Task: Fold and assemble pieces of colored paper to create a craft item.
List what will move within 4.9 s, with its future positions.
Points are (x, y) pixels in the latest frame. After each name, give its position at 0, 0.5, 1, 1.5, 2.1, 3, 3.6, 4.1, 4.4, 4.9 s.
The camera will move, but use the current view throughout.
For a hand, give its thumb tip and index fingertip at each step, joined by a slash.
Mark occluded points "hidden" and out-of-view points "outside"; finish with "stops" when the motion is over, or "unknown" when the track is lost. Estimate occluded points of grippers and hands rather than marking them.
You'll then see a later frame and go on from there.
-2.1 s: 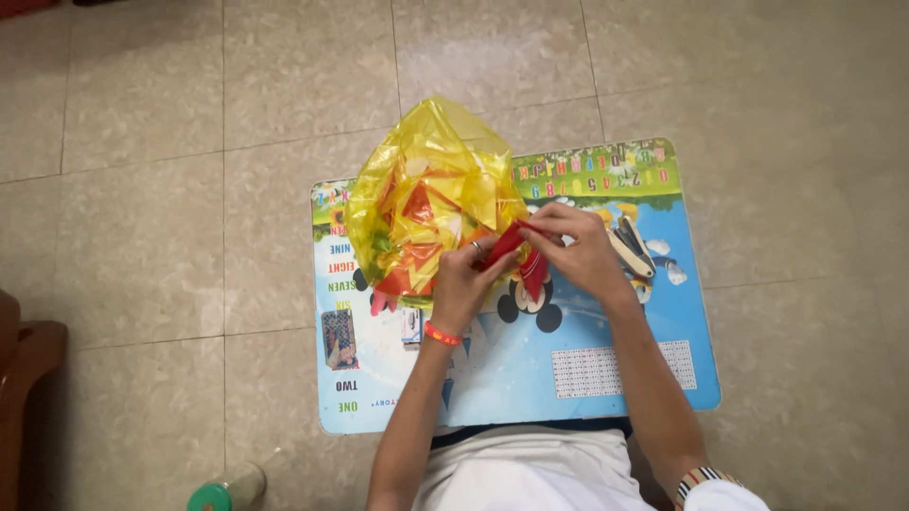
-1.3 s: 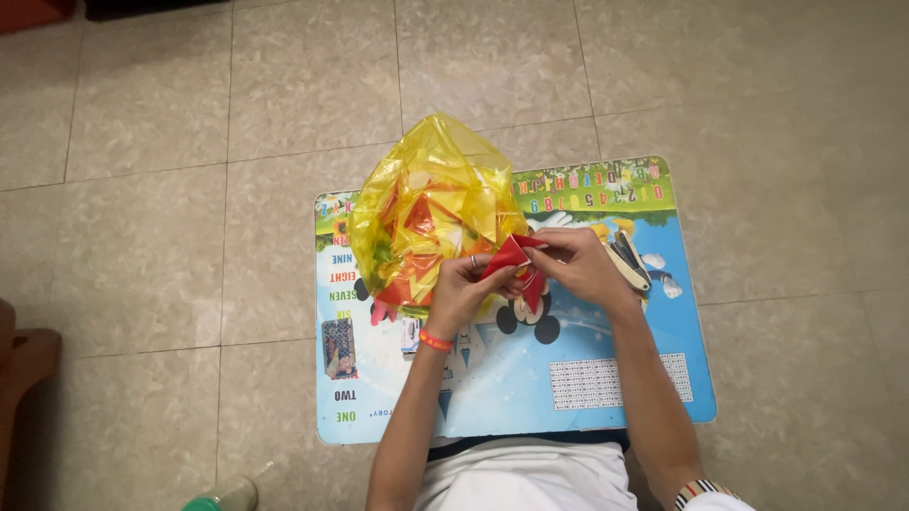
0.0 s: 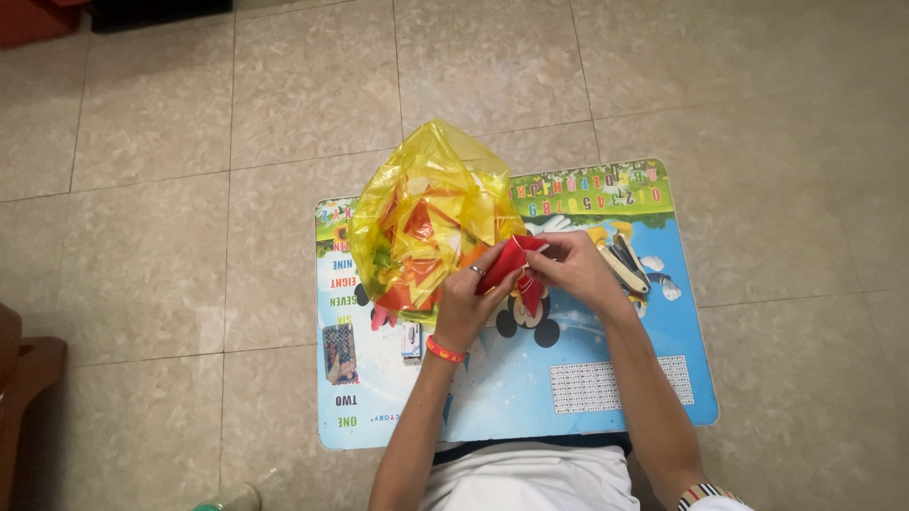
left hand: (515, 279)/(499, 239) (513, 271)/(498, 231) (508, 269)/(498, 229) (504, 265)/(504, 233) (509, 267)/(511, 238) (501, 268)/(508, 243) (498, 267)/(503, 241) (487, 259)/(488, 235) stops

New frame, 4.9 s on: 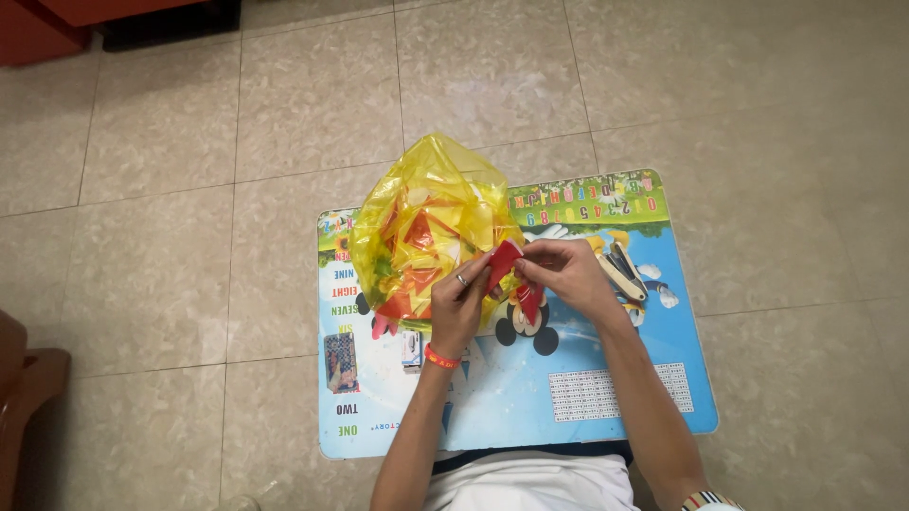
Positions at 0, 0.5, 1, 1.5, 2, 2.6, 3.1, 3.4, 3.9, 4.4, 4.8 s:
red folded paper piece: (503, 260) (513, 249) (522, 265) (519, 265) (516, 257) (516, 256) (516, 261) (518, 263) (516, 263) (516, 269) (515, 276)
left hand: (490, 273)/(495, 249) (494, 275)/(492, 251) (496, 285)/(505, 263) (494, 280)/(499, 261) (494, 276)/(495, 253) (498, 271)/(499, 248) (500, 273)/(501, 250) (500, 276)/(503, 254) (497, 275)/(498, 254) (498, 279)/(499, 262) (510, 296)/(512, 286)
right hand: (521, 266)/(514, 254) (522, 261)/(515, 252) (528, 264)/(518, 250) (530, 259)/(532, 243) (534, 260)/(534, 249) (532, 260)/(532, 246) (533, 261)/(534, 249) (535, 263)/(532, 249) (525, 275)/(518, 263) (524, 277)/(519, 272) (528, 282)/(524, 278)

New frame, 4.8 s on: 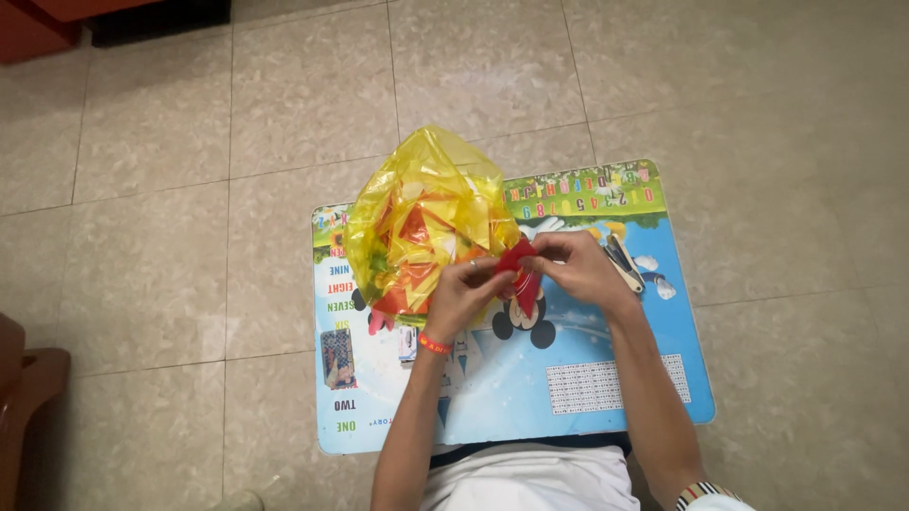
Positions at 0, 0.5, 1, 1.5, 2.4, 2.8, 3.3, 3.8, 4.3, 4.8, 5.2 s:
red folded paper piece: (514, 257) (506, 255) (518, 252) (519, 240) (523, 227) (527, 227) (525, 227) (523, 229) (518, 240) (514, 241) (510, 240)
left hand: (509, 276)/(511, 267) (507, 272)/(513, 267) (489, 266)/(502, 257) (489, 259)/(491, 244) (508, 254)/(505, 229) (506, 252)/(503, 226) (497, 250)/(499, 226) (503, 252)/(498, 235) (500, 249)/(496, 240) (498, 248)/(495, 235) (494, 248)/(489, 229)
right hand: (527, 263)/(524, 258) (521, 268)/(515, 258) (530, 261)/(522, 247) (518, 254)/(526, 205) (529, 236)/(538, 195) (529, 232)/(526, 226) (528, 234)/(528, 209) (531, 235)/(528, 227) (525, 238)/(524, 234) (521, 237)/(521, 232) (515, 240)/(516, 213)

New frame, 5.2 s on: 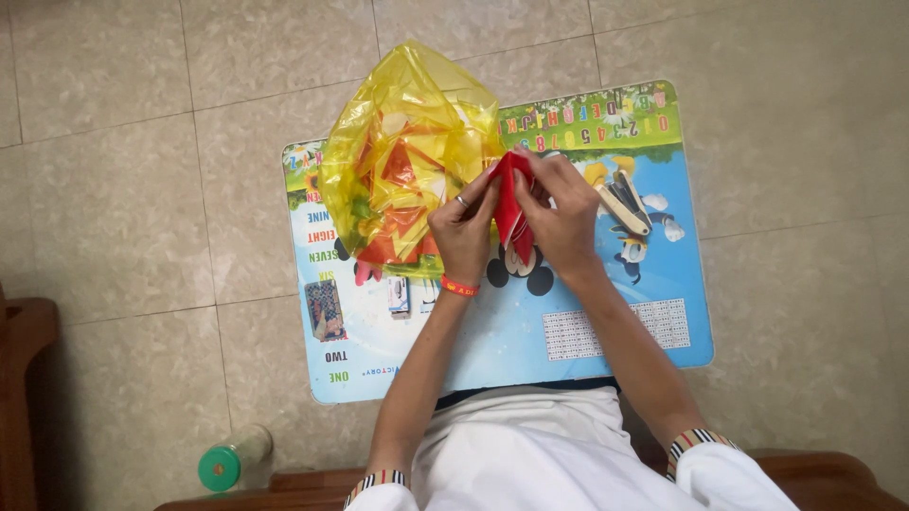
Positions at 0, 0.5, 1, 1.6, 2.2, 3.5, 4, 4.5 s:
left hand: (494, 187)/(488, 165) (498, 189)/(495, 166) (499, 186)/(498, 165) (495, 187)/(496, 165) (501, 199)/(502, 171) (491, 192)/(495, 173) (492, 198)/(492, 174) (497, 204)/(504, 180)
right hand: (517, 178)/(519, 147) (528, 178)/(525, 149) (524, 181)/(516, 167) (527, 186)/(519, 171) (519, 183)/(522, 161) (552, 196)/(545, 175) (538, 208)/(532, 179) (541, 209)/(540, 187)

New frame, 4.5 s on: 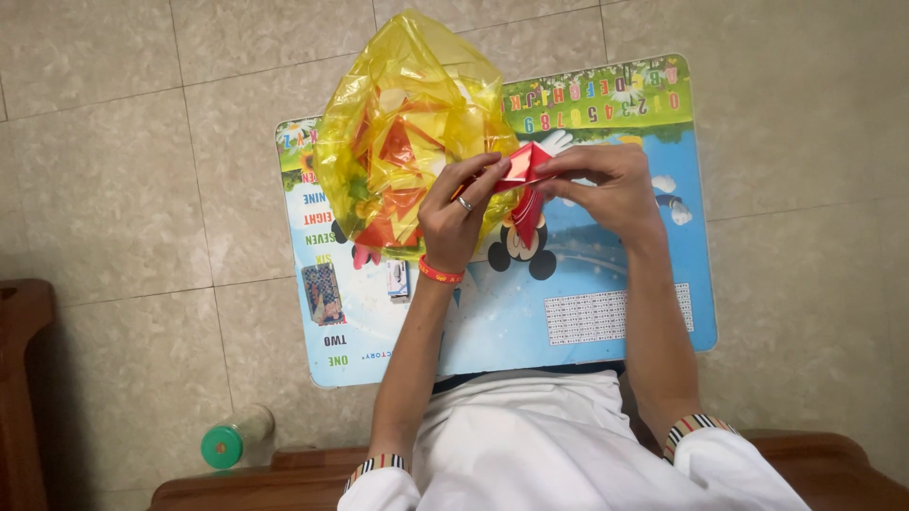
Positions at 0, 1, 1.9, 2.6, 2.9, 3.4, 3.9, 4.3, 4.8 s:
red folded paper piece: (524, 166) (539, 194) (527, 184) (509, 186) (504, 189) (505, 191) (507, 186) (499, 181) (509, 175)
left hand: (497, 183)/(505, 158) (532, 218)/(537, 198) (517, 193)/(520, 177) (512, 180)/(506, 168) (509, 180)/(505, 173) (508, 180)/(505, 177) (511, 181)/(502, 177) (497, 173)/(487, 157) (504, 180)/(498, 168)
right hand: (544, 188)/(543, 164) (548, 196)/(551, 196) (550, 161)/(545, 157) (539, 172)/(533, 159) (538, 183)/(533, 162) (532, 175)/(524, 162) (533, 171)/(529, 165) (523, 170)/(517, 164) (530, 162)/(519, 157)

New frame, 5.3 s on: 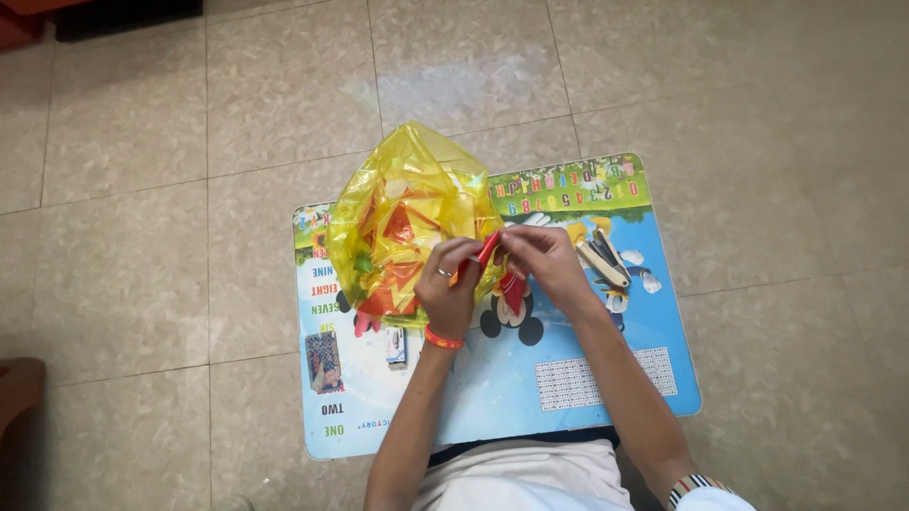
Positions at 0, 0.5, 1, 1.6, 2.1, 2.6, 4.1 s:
red folded paper piece: (486, 251) (481, 261) (483, 260) (481, 252) (494, 260) (510, 281) (461, 232)
left hand: (479, 255)/(474, 243) (477, 254)/(476, 243) (479, 256)/(479, 246) (476, 250)/(470, 241) (489, 259)/(483, 244) (493, 261)/(496, 259) (430, 233)/(433, 220)
right hand: (508, 240)/(497, 237) (503, 251)/(496, 241) (503, 251)/(497, 240) (505, 243)/(495, 235) (505, 238)/(499, 233) (511, 258)/(507, 258) (493, 250)/(489, 233)

